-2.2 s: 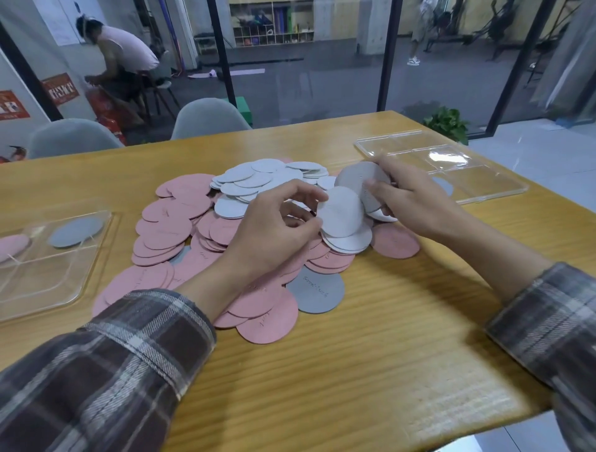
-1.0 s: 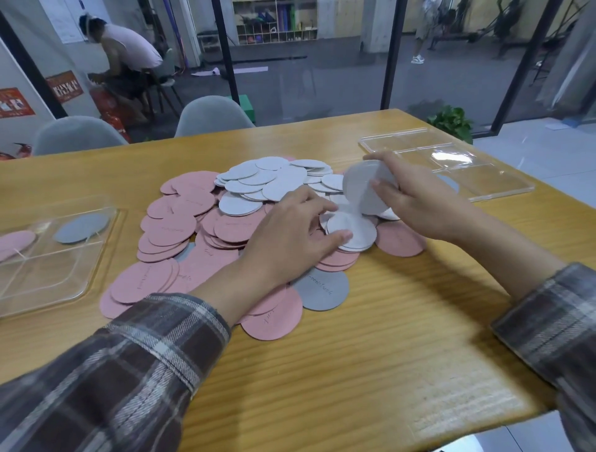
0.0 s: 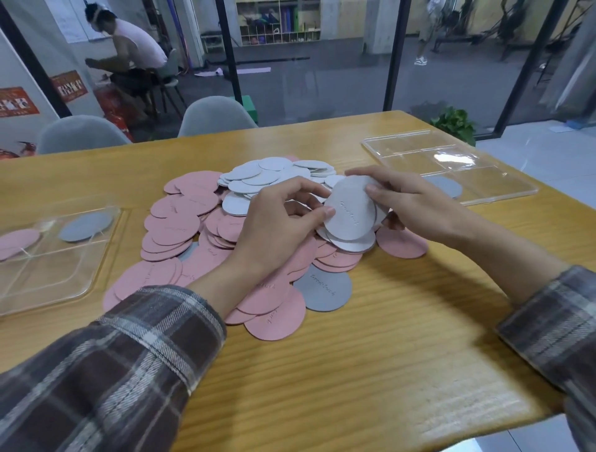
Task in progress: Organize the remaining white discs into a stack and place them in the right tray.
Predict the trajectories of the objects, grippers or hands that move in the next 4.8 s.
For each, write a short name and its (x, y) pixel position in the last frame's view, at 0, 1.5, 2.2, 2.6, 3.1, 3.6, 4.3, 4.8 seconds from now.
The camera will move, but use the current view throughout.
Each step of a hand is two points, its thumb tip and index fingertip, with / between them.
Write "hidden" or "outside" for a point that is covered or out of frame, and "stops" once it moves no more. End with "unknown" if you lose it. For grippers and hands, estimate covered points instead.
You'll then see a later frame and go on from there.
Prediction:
stack of white discs: (365, 199) (349, 212) (371, 192) (357, 210) (364, 198) (400, 179) (429, 165) (412, 176)
white disc: (354, 240) (347, 209) hidden hidden hidden hidden hidden hidden
white disc: hidden hidden hidden hidden hidden (392, 209) (399, 203) (385, 225)
left hand: (331, 211)/(327, 198) (324, 206)/(316, 209) (334, 223)/(335, 202) (332, 215)/(325, 202) (334, 207)/(330, 197) (335, 214)/(338, 212) (393, 214)/(389, 191) (368, 230)/(373, 212)
right hand: (369, 183)/(347, 175) (358, 180)/(339, 192) (376, 182)/(364, 168) (361, 186)/(338, 189) (367, 196)/(356, 166) (405, 173)/(396, 156) (437, 155)/(430, 140) (417, 166)/(409, 151)

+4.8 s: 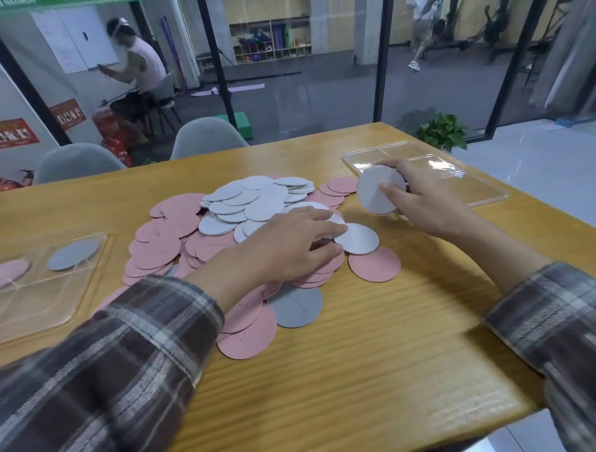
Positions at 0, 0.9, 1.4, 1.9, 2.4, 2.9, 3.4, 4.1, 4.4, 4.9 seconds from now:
stack of white discs: (381, 189) (341, 215) (330, 226) (337, 215) (321, 198) (298, 226) (311, 211) (300, 222) (292, 229) (320, 212)
white disc: (356, 239) (321, 247) (329, 225) hidden hidden hidden hidden hidden hidden hidden
white disc: hidden hidden hidden (285, 226) (283, 243) (292, 223) hidden hidden hidden hidden
white disc: hidden hidden hidden hidden hidden hidden (269, 238) (286, 235) (291, 230) hidden
left hand: (339, 244)/(347, 226) (310, 235)/(307, 221) (320, 219)/(309, 214) (290, 246)/(279, 239) (285, 255)/(278, 232) (278, 225)/(267, 215) (276, 241)/(261, 228) (281, 239)/(263, 219) (285, 229)/(272, 210) (278, 240)/(275, 223)
right hand: (384, 180)/(377, 166) (349, 200)/(330, 192) (330, 218)/(317, 204) (339, 213)/(329, 184) (321, 191)/(315, 165) (307, 195)/(286, 187) (312, 208)/(307, 178) (302, 207)/(286, 195) (289, 229)/(279, 193) (327, 214)/(314, 177)

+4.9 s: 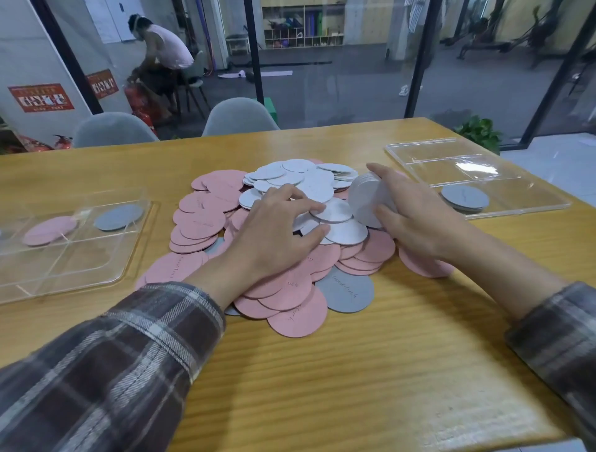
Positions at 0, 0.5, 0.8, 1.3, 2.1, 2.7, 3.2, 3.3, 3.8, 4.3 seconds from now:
stack of white discs: (372, 200) (375, 198) (372, 196) (369, 196) (373, 195) (369, 196) (353, 209) (353, 209) (366, 201) (363, 201)
white disc: (346, 232) (346, 232) (346, 232) (346, 232) (348, 243) (343, 215) (353, 209) hidden hidden hidden
white disc: hidden (319, 244) (319, 244) (319, 244) (319, 244) (319, 244) (319, 244) (319, 244) (321, 242) (339, 219)
left hand: (329, 224)/(324, 207) (330, 229)/(321, 227) (331, 229)/(322, 206) (319, 208)/(317, 193) (345, 238)/(331, 224) (328, 206)/(324, 200) (336, 203)/(325, 198) (337, 205)/(325, 200) (321, 235)/(317, 224) (322, 208)/(316, 204)
right hand: (381, 204)/(370, 164) (379, 195)/(374, 163) (375, 191)/(375, 157) (372, 189)/(365, 159) (374, 197)/(370, 158) (373, 191)/(361, 162) (352, 199)/(341, 174) (352, 206)/(340, 175) (366, 198)/(357, 167) (366, 193)/(349, 175)

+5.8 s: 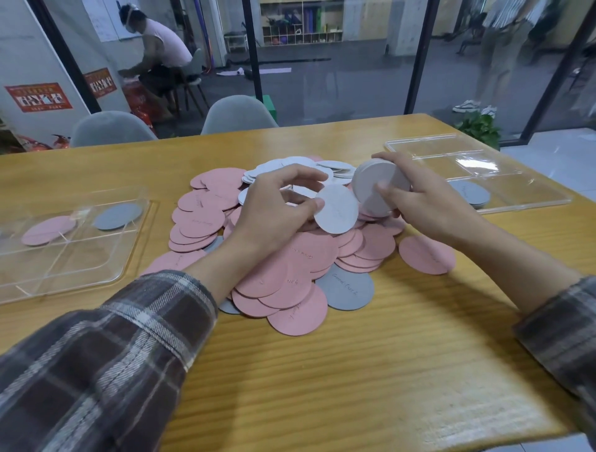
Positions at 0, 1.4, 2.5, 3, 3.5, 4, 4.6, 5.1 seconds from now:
stack of white discs: (380, 187) (359, 199) (330, 195) (319, 209) (329, 201) (336, 197) (319, 210) (321, 205)
white disc: hidden (284, 218) (290, 224) (318, 209) hidden hidden hidden hidden
white disc: hidden hidden hidden hidden (281, 221) (288, 216) (311, 217) hidden
left hand: (316, 204)/(322, 182) (286, 201)/(290, 199) (271, 213)/(272, 208) (300, 204)/(292, 202) (284, 228)/(271, 206) (277, 211)/(285, 190) (304, 205)/(291, 196) (297, 203)/(296, 194)
right hand: (381, 181)/(372, 157) (360, 194)/(350, 168) (336, 187)/(319, 163) (312, 205)/(307, 176) (329, 201)/(318, 168) (339, 193)/(326, 165) (312, 215)/(305, 177) (319, 212)/(313, 168)

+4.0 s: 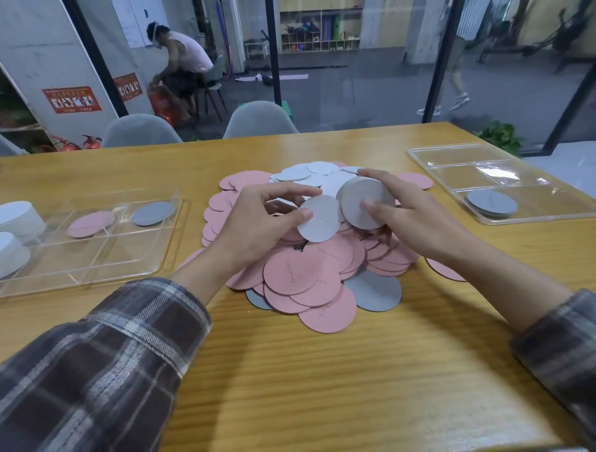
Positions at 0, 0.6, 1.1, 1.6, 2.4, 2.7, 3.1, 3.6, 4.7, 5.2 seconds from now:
stack of white discs: (365, 202) (349, 214) (350, 209) (352, 209) (362, 197) (372, 194) (383, 184) (380, 190) (364, 203) (362, 203)
white disc: (319, 218) (341, 220) hidden hidden hidden hidden hidden hidden hidden hidden
white disc: hidden hidden hidden hidden hidden hidden hidden (296, 194) (308, 220) (331, 214)
white disc: hidden hidden hidden hidden hidden hidden hidden (310, 203) (324, 239) (324, 239)
left hand: (307, 213)/(316, 194) (335, 208)/(322, 199) (328, 206)/(325, 198) (327, 215)/(336, 201) (308, 206)/(318, 180) (314, 200)/(304, 170) (332, 204)/(324, 178) (318, 223)/(326, 198) (291, 216)/(298, 195) (308, 208)/(308, 209)
right hand: (368, 198)/(357, 170) (343, 218)/(336, 182) (349, 215)/(343, 174) (350, 213)/(349, 175) (366, 200)/(362, 169) (374, 196)/(373, 165) (383, 185)/(383, 155) (380, 190)/(380, 161) (363, 199)/(359, 166) (371, 195)/(355, 172)

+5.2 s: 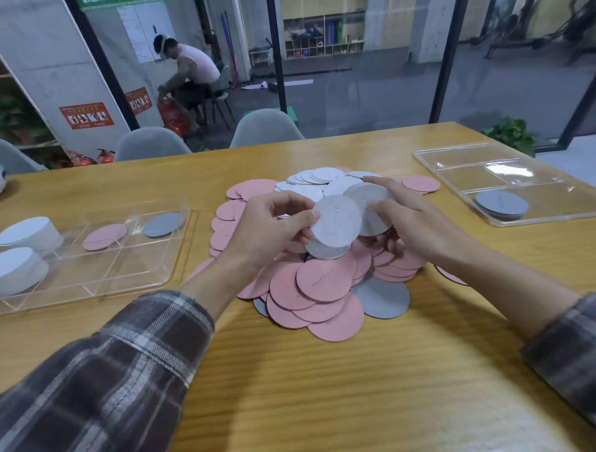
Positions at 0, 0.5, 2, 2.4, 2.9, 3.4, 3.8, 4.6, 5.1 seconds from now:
white disc: (336, 221) (360, 213) hidden hidden hidden hidden hidden hidden hidden
white disc: (327, 247) (327, 247) (358, 216) hidden hidden hidden hidden hidden hidden
white disc: hidden hidden hidden (285, 208) (289, 210) (310, 217) (314, 228) (326, 238) (322, 246)
white disc: hidden hidden hidden (304, 194) (304, 194) (304, 194) (305, 201) (310, 211) (321, 223)
pink disc with writing: (324, 279) (324, 279) (324, 279) (324, 279) (324, 279) (324, 279) (341, 310) stops
left hand: (312, 215)/(312, 217) (341, 219)/(330, 222) (337, 217)/(328, 219) (293, 212)/(289, 201) (296, 214)/(292, 215) (306, 225)/(299, 220) (327, 241)/(303, 232) (331, 238)/(307, 248) (307, 207)/(307, 218)
right hand: (376, 200)/(358, 178) (358, 205)/(353, 183) (352, 213)/(349, 185) (367, 205)/(361, 174) (367, 207)/(358, 177) (367, 208)/(358, 178) (370, 204)/(362, 176) (374, 203)/(363, 177) (370, 201)/(363, 170)

